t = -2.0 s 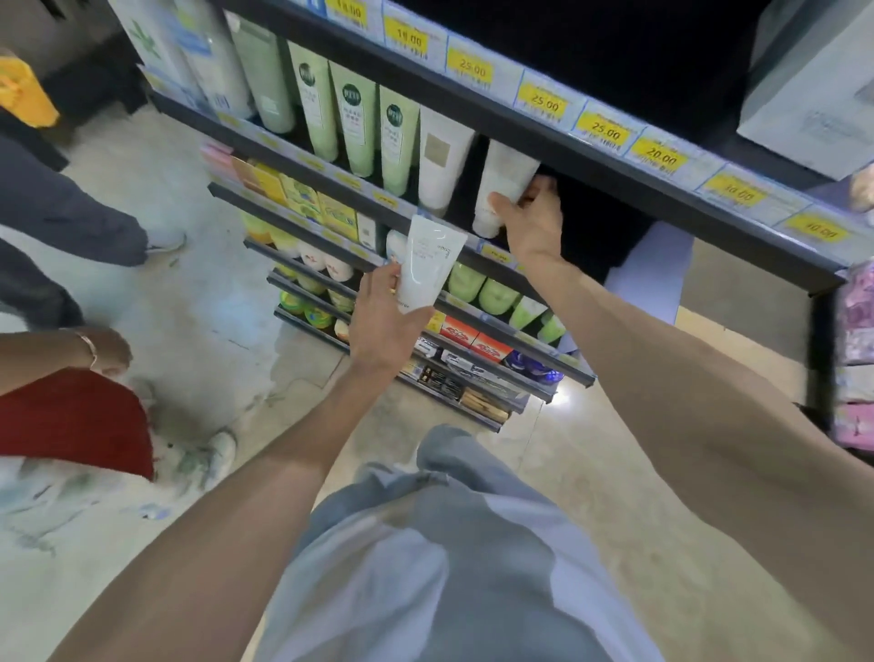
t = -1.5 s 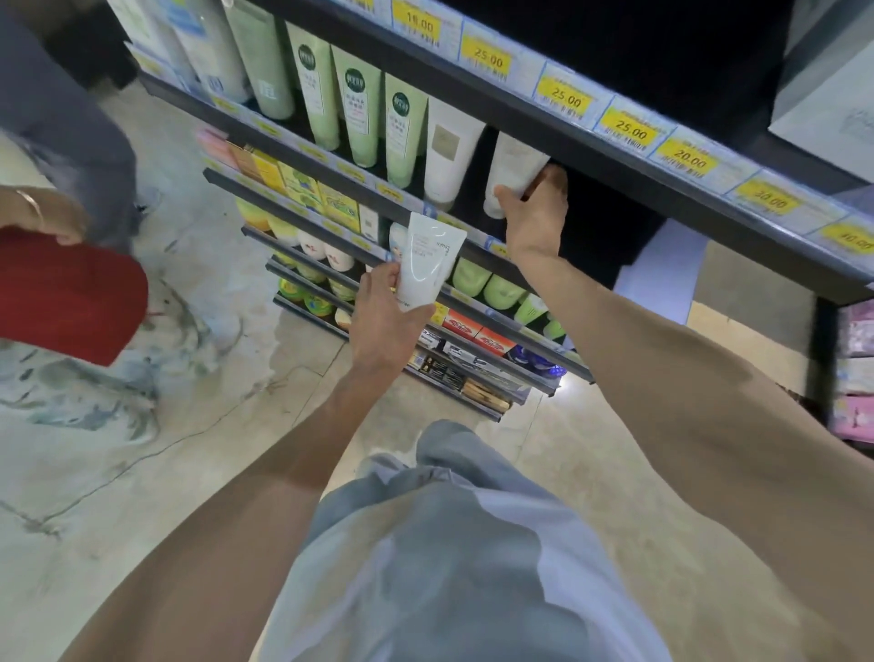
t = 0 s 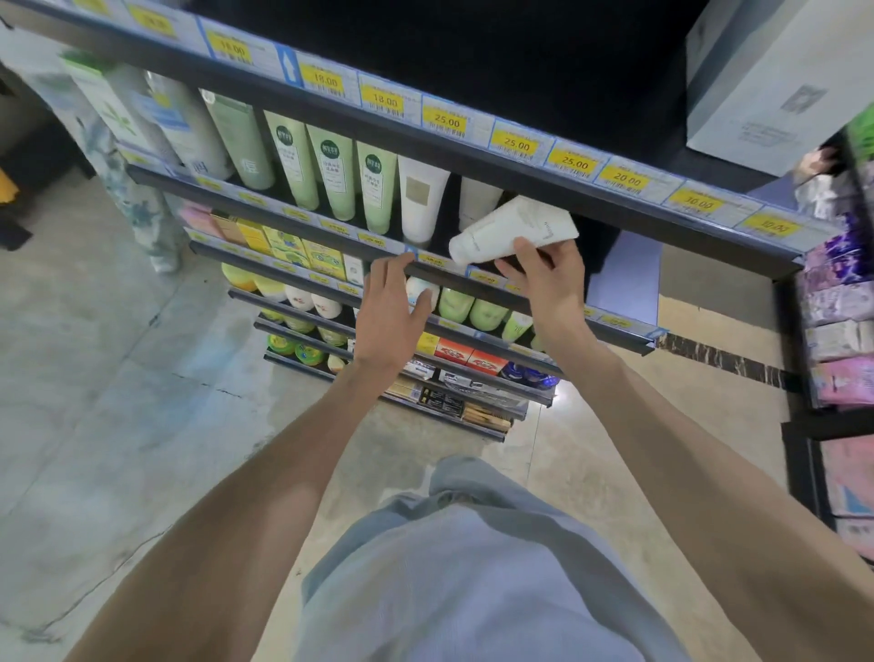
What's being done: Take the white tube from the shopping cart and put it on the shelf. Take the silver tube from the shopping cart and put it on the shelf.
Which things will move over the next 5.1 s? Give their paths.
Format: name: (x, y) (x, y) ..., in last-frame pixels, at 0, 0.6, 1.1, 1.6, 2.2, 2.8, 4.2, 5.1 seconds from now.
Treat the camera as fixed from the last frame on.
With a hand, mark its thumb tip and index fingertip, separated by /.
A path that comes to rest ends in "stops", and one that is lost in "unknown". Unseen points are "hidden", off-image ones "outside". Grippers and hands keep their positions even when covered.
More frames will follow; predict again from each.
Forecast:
white tube: (513, 229) (486, 220) (473, 217) (471, 217) (471, 219) (471, 219) hidden hidden
left hand: (425, 290)/(408, 256) (416, 290)/(403, 238) (413, 291)/(405, 236) (413, 292)/(404, 235) (419, 290)/(407, 237) (511, 399)/(513, 344) outside outside
right hand: (517, 249)/(530, 230) (493, 237)/(505, 219) (474, 234)/(491, 221) (473, 237)/(488, 224) (471, 259)/(506, 222) (554, 420)/(605, 370) outside outside

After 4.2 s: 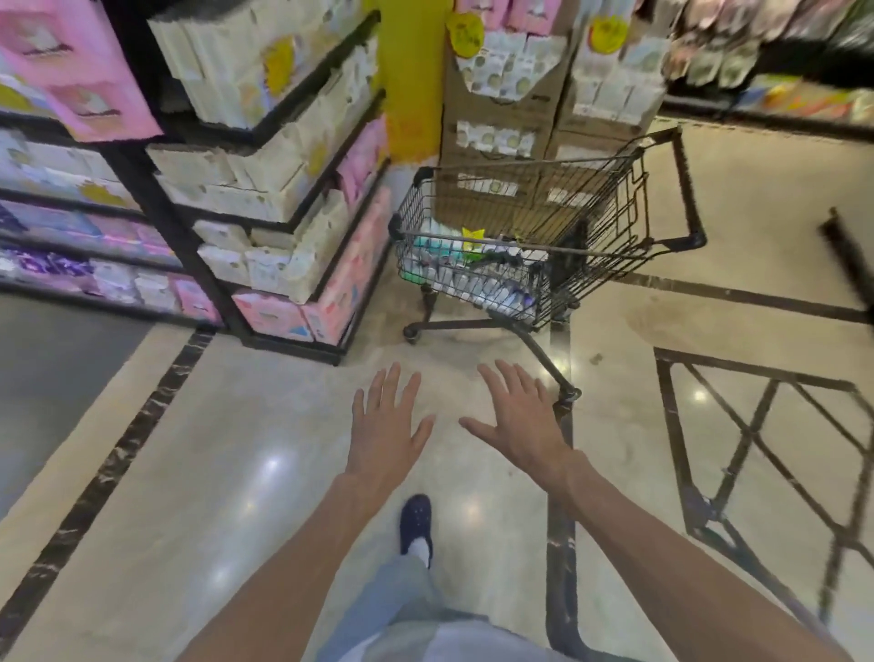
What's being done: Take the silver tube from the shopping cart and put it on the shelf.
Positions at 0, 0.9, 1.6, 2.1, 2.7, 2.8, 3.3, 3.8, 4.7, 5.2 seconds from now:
silver Nivea tube with red band: hidden hidden hidden (450, 262) (450, 262) (450, 262) (450, 262) (445, 259) (489, 217) (512, 190)
silver Nivea tube with red band: hidden hidden hidden hidden (432, 255) (432, 255) (433, 250) (422, 240) (456, 208) (475, 187)
left hand: (429, 413)/(414, 376) (494, 234)/(486, 213) (497, 194)/(488, 183) (471, 203)/(461, 206) (435, 256)/(425, 250) (434, 257)/(420, 252) (429, 247)/(426, 247) (418, 234)/(417, 236) (454, 203)/(452, 209) (472, 180)/(469, 185)
right hand: (461, 417)/(483, 366) (519, 232)/(538, 212) (522, 196)/(539, 186) (502, 209)/(518, 206) (471, 249)/(484, 248) (469, 253)/(482, 252) (465, 250)/(475, 251) (442, 250)/(452, 266) (489, 215)/(492, 218) (512, 189)/(517, 193)

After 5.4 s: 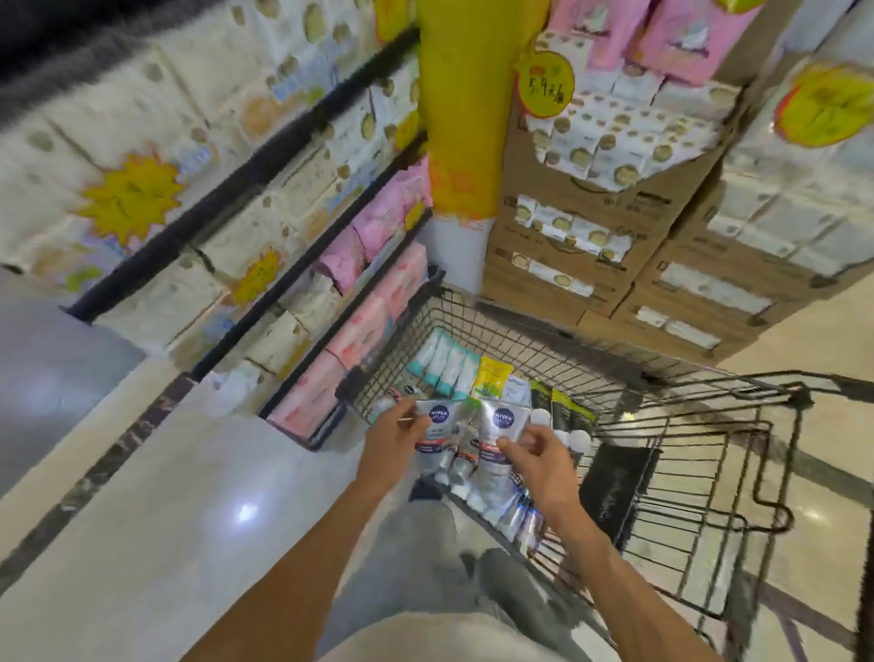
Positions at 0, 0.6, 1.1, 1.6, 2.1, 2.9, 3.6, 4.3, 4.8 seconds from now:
silver Nivea tube with red band: (500, 435) (302, 560) outside outside hidden hidden hidden hidden hidden
silver Nivea tube with red band: (434, 431) outside outside hidden hidden hidden hidden hidden hidden
left hand: (428, 416)/(428, 414) (212, 637)/(206, 631) outside unknown
right hand: (498, 441)/(512, 437) (317, 564)/(321, 551) outside outside unknown

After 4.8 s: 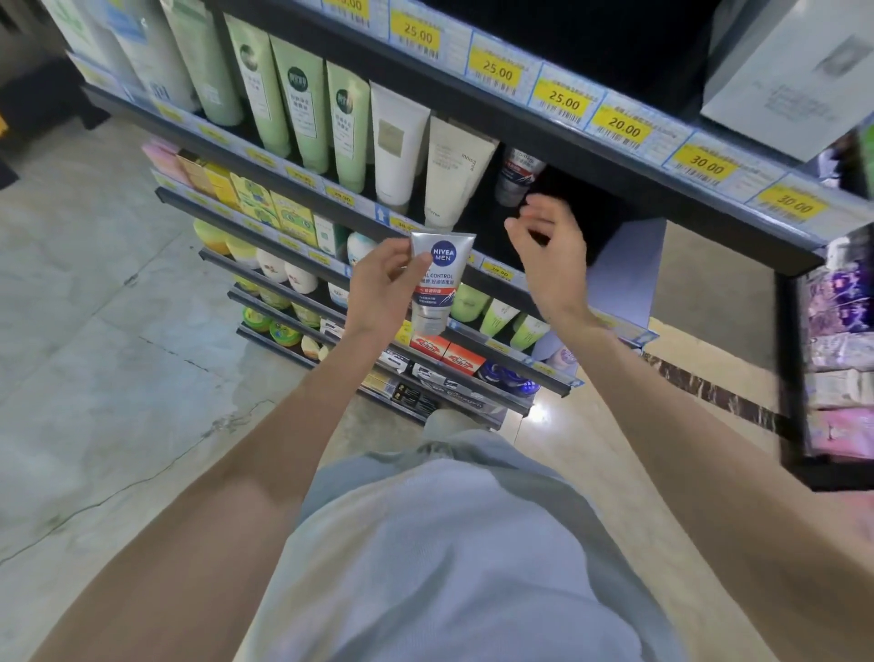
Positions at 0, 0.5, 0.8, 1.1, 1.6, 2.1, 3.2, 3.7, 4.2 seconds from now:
silver Nivea tube with red band: (438, 278) (533, 233) (543, 222) (523, 219) (513, 189) (513, 188) (638, 258) hidden hidden
left hand: (426, 258)/(424, 253) (442, 238)/(450, 222) (422, 275)/(434, 229) (415, 280)/(431, 229) (418, 278)/(433, 228) (426, 277)/(433, 223) (751, 624)/(764, 552) outside outside
right hand: (510, 224)/(526, 205) (527, 251)/(546, 239) (536, 236)/(559, 226) (520, 237)/(544, 222) (509, 202)/(533, 194) (510, 213)/(548, 193) outside outside outside

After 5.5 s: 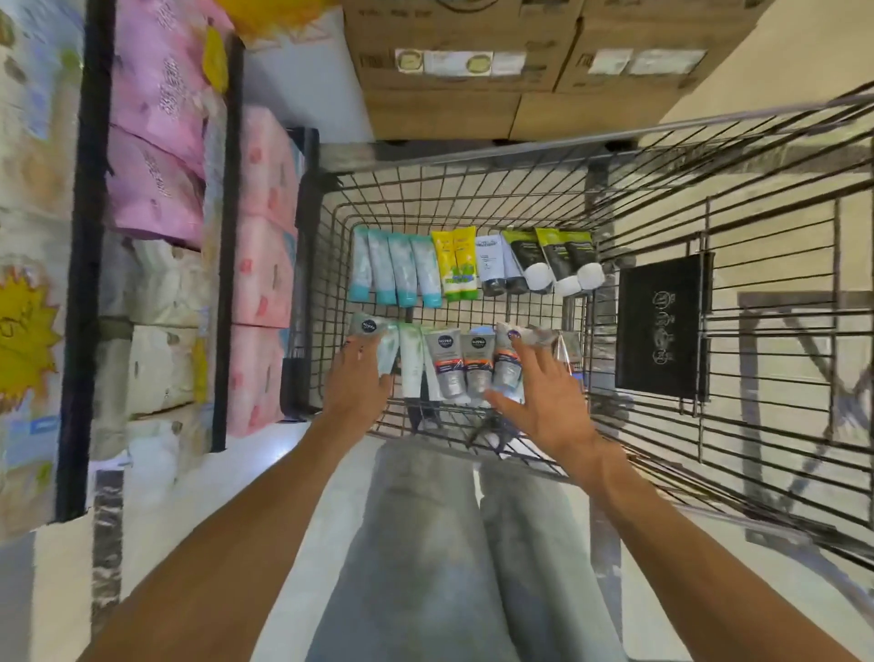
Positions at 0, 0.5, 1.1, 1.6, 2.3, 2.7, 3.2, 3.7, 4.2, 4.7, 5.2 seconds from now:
silver Nivea tube with orange band: (366, 333) (364, 331) (401, 340) (394, 332) (403, 336) (421, 328) (402, 361) outside outside outside outside
silver Nivea tube with orange band: (508, 355) (508, 355) (510, 348) (511, 347) (513, 357) (518, 343) (506, 329) (371, 528) outside outside outside
left hand: (388, 377)/(387, 328) (370, 351)/(363, 317) (413, 360)/(396, 318) (405, 341)/(391, 309) (411, 349)/(395, 324) (428, 351)/(415, 329) (431, 381)/(400, 358) outside outside outside outside
right hand: (486, 388)/(517, 337) (483, 373)/(513, 343) (496, 370)/(521, 353) (499, 363)/(526, 359) (499, 373)/(515, 380) (511, 375)/(527, 361) (505, 386)/(524, 350) (424, 587)/(418, 586) outside outside outside

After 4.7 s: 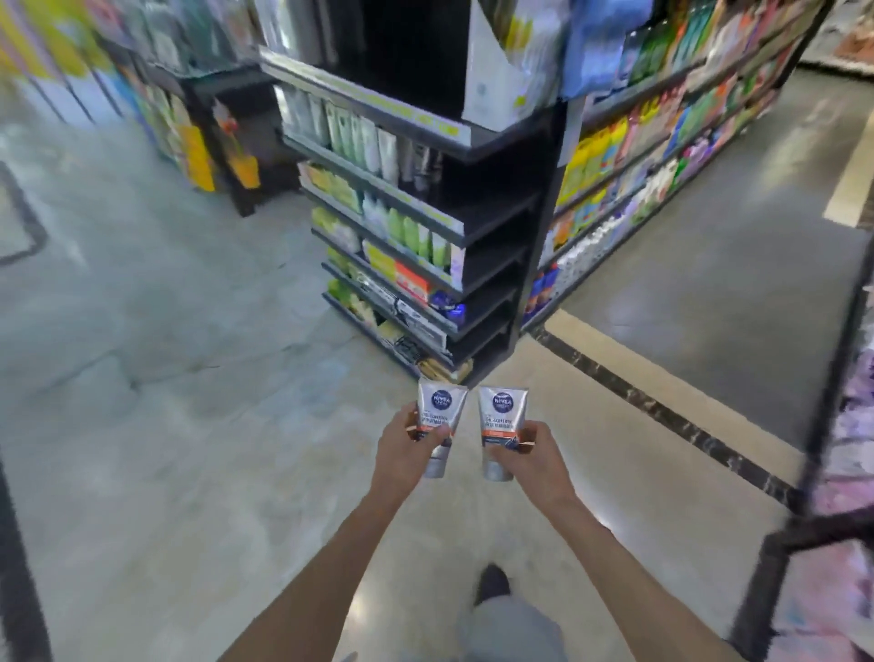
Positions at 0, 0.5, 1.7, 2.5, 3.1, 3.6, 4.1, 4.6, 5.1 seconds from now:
silver Nivea tube with orange band: (438, 419) (379, 278) (402, 163) (406, 172) stops
silver Nivea tube with orange band: (501, 423) (429, 281) (422, 205) (426, 195) (432, 195) (433, 195) (433, 194) (434, 195) (434, 179)
left hand: (445, 428)/(432, 410) (382, 287)/(375, 271) (399, 166)/(393, 162) (393, 173)/(394, 166) (408, 181)/(396, 170) (409, 179)/(398, 169) (395, 176)/(381, 166) (392, 175)/(379, 162) (387, 174)/(381, 169)
right hand: (488, 450)/(512, 434) (420, 300)/(439, 286) (408, 211)/(429, 211) (411, 203)/(432, 200) (417, 203)/(440, 202) (417, 203)/(440, 202) (418, 202)/(441, 201) (420, 203)/(441, 201) (421, 184)/(441, 185)

